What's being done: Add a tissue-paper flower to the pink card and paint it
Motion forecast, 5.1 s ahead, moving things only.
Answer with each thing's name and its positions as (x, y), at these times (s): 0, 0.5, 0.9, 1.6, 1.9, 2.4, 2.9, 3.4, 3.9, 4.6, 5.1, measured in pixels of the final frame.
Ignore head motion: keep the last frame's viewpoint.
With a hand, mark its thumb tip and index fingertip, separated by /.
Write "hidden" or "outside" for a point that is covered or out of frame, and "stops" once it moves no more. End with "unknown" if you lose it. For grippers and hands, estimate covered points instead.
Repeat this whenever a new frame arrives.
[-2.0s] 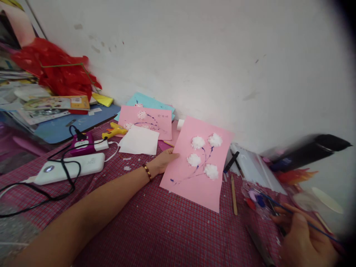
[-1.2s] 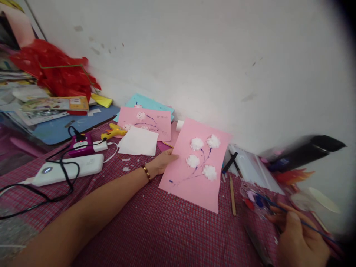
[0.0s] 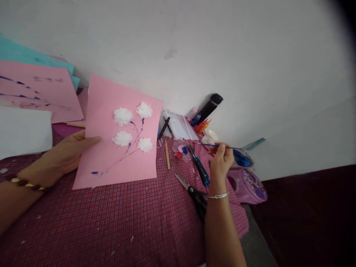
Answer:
pink card with four white tissue flowers: (120, 136) (134, 154) (134, 155) (133, 155) (134, 155) (136, 162) stops
thin blue paintbrush: (217, 145) (204, 149) (203, 149) (207, 149) (204, 149) (207, 149) (187, 149) (186, 149) (188, 147) (193, 148) (193, 150)
left hand: (108, 140)/(110, 132) (124, 154)/(125, 149) stops
right hand: (225, 143)/(217, 145) (206, 147)/(201, 148) (205, 148)/(200, 149) (211, 148)/(206, 149) (214, 149)/(210, 151) (210, 150)/(206, 147) (188, 154)/(186, 146) (188, 154)/(185, 147) (192, 152)/(189, 146) stops

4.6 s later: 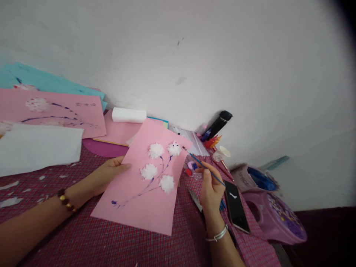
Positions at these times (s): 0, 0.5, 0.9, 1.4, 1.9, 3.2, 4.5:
thin blue paintbrush: (203, 165) (203, 167) (195, 170) (192, 170) (198, 168) (192, 168) (201, 170)
right hand: (206, 170)/(202, 164) (205, 171)/(201, 165) (197, 176)/(192, 170) (194, 177)/(188, 170) (198, 174)/(193, 168) (192, 173)/(188, 166) (204, 174)/(198, 169)

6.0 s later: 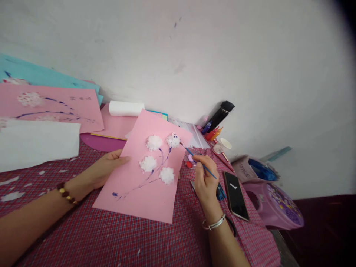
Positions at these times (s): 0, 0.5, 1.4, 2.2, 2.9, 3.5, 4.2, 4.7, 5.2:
thin blue paintbrush: (198, 160) (201, 162) (207, 157) (197, 156) (203, 157) (201, 156) (202, 155) (205, 155) (200, 155)
right hand: (199, 164)/(193, 160) (203, 164)/(196, 163) (215, 159)/(208, 157) (203, 155)/(199, 155) (208, 160)/(204, 158) (207, 157)/(202, 155) (208, 156)/(205, 155) (211, 157)/(208, 155) (209, 155)/(205, 156)

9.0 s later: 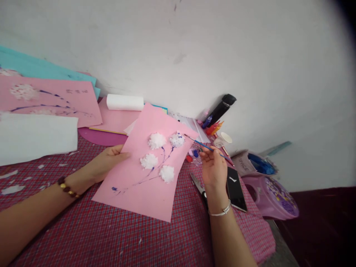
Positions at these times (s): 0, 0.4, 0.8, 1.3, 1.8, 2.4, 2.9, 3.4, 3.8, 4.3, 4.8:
thin blue paintbrush: (207, 147) (201, 145) (200, 148) (197, 150) (200, 149) (193, 149) (204, 150) (206, 149) (208, 148) (215, 149) (180, 150)
right hand: (215, 149)/(211, 148) (211, 149)/(207, 147) (210, 151)/(207, 151) (207, 151)/(204, 151) (208, 151)/(206, 150) (199, 151)/(196, 148) (209, 151)/(207, 150) (213, 151)/(212, 150) (216, 151)/(214, 150) (225, 151)/(223, 151) (188, 152)/(184, 150)

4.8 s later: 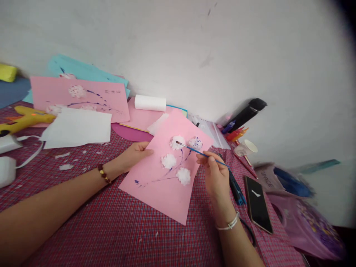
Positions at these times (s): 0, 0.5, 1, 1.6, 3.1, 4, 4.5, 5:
pink card with four white tissue flowers: (167, 165) (167, 164) (168, 166) (166, 150) (160, 164) (163, 165) (164, 170) (164, 170)
thin blue paintbrush: (201, 154) (197, 156) (200, 156) (242, 157) (237, 161) (225, 157) (201, 163) (204, 161)
left hand: (157, 153)/(158, 152) (156, 152)/(157, 151) (156, 154)/(158, 153) (153, 148)/(152, 141) (157, 152)/(154, 149) (155, 151)/(156, 149) (156, 153)/(159, 153) (156, 153)/(160, 151)
right hand: (210, 157)/(205, 153) (200, 166)/(195, 157) (208, 159)/(202, 157) (252, 159)/(245, 159) (238, 158)/(233, 160) (241, 158)/(234, 160) (203, 165)/(196, 160) (205, 163)/(200, 158)

